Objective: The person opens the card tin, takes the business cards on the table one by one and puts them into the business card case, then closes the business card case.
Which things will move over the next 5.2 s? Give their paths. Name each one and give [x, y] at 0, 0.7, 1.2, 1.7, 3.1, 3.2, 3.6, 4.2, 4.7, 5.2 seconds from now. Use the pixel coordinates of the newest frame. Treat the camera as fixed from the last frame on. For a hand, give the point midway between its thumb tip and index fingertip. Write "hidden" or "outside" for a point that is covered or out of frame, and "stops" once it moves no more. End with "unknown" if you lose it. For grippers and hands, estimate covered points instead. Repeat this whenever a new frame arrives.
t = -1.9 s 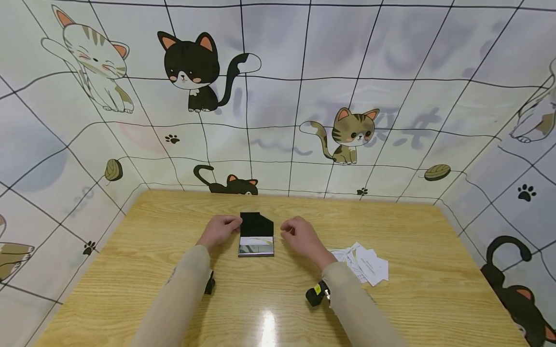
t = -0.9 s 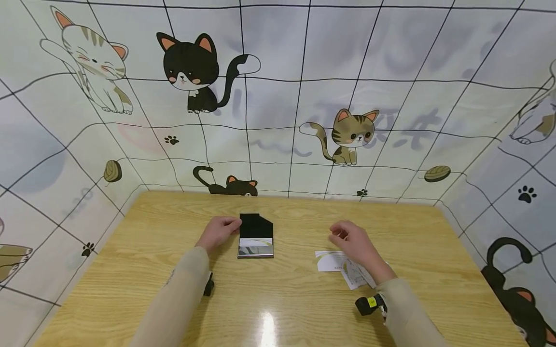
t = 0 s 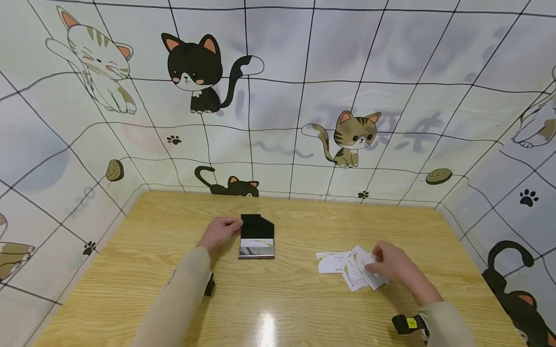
white business card: [370, 269] [369, 268] [369, 268] [363, 265] [316, 248] [310, 245] [295, 242] [279, 239] [271, 237] [264, 235]
right hand: [374, 262] [379, 276] [381, 273] [376, 267] [331, 242] [325, 240] [309, 236] [292, 233] [282, 229] [276, 227]

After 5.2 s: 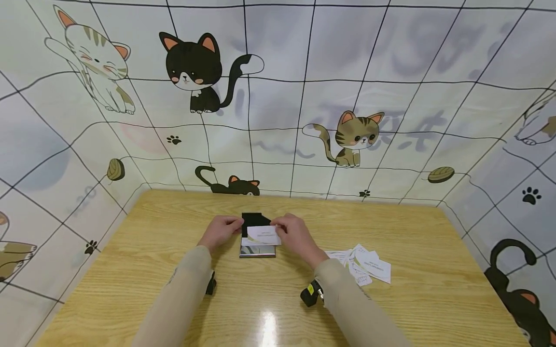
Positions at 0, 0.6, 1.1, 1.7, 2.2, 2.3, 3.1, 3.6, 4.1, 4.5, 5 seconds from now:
right hand: [277, 227] [270, 227] [270, 231] [270, 235] [269, 238] [270, 239] [278, 239] [302, 235] [327, 238] [345, 243] [366, 253]

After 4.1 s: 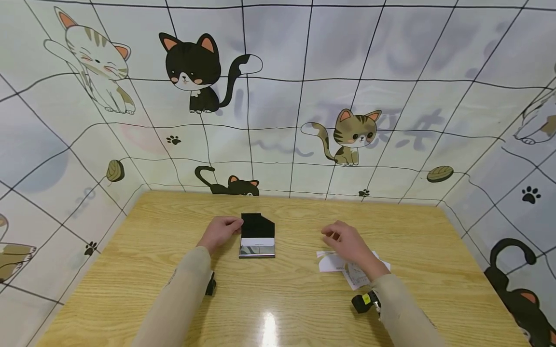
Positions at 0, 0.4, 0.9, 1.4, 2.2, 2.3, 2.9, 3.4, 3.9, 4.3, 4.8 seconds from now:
white business card: [382, 265] [382, 265] [382, 265] [382, 265] [374, 266] [374, 265] [367, 257] [354, 246] [331, 242] [314, 240] [293, 237]
right hand: [326, 236] [344, 241] [365, 251] [380, 264] [388, 265] [388, 264] [383, 250] [370, 240] [349, 234] [330, 233] [309, 229]

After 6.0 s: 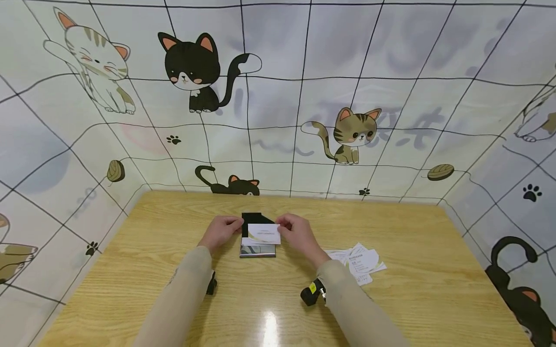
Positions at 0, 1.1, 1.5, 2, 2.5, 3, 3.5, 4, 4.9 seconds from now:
right hand: [280, 227] [274, 232] [275, 236] [275, 239] [277, 239] [302, 232] [335, 232] [355, 237] [376, 254]

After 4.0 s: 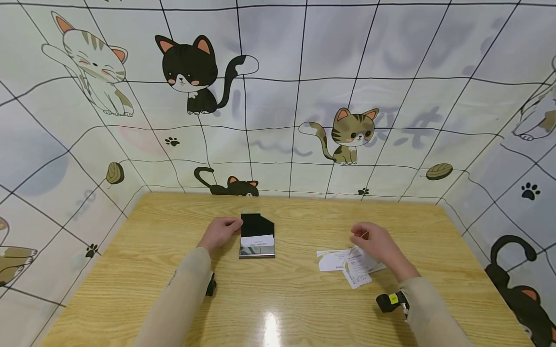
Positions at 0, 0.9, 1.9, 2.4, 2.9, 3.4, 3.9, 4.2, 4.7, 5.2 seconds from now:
white business card: [365, 264] [365, 264] [365, 261] [359, 256] [349, 248] [334, 243] [317, 240] [304, 238] [283, 234] [271, 234]
right hand: [354, 237] [375, 253] [377, 255] [374, 249] [364, 243] [350, 237] [333, 233] [320, 231] [298, 228] [286, 228]

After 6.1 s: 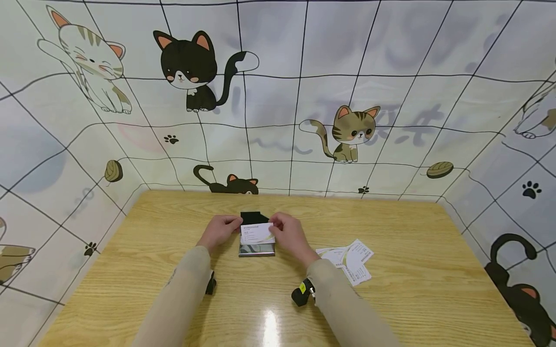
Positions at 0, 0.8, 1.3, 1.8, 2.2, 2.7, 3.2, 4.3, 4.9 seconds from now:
right hand: [273, 227] [272, 232] [272, 237] [272, 238] [273, 237] [295, 231] [329, 228] [363, 246] [362, 253]

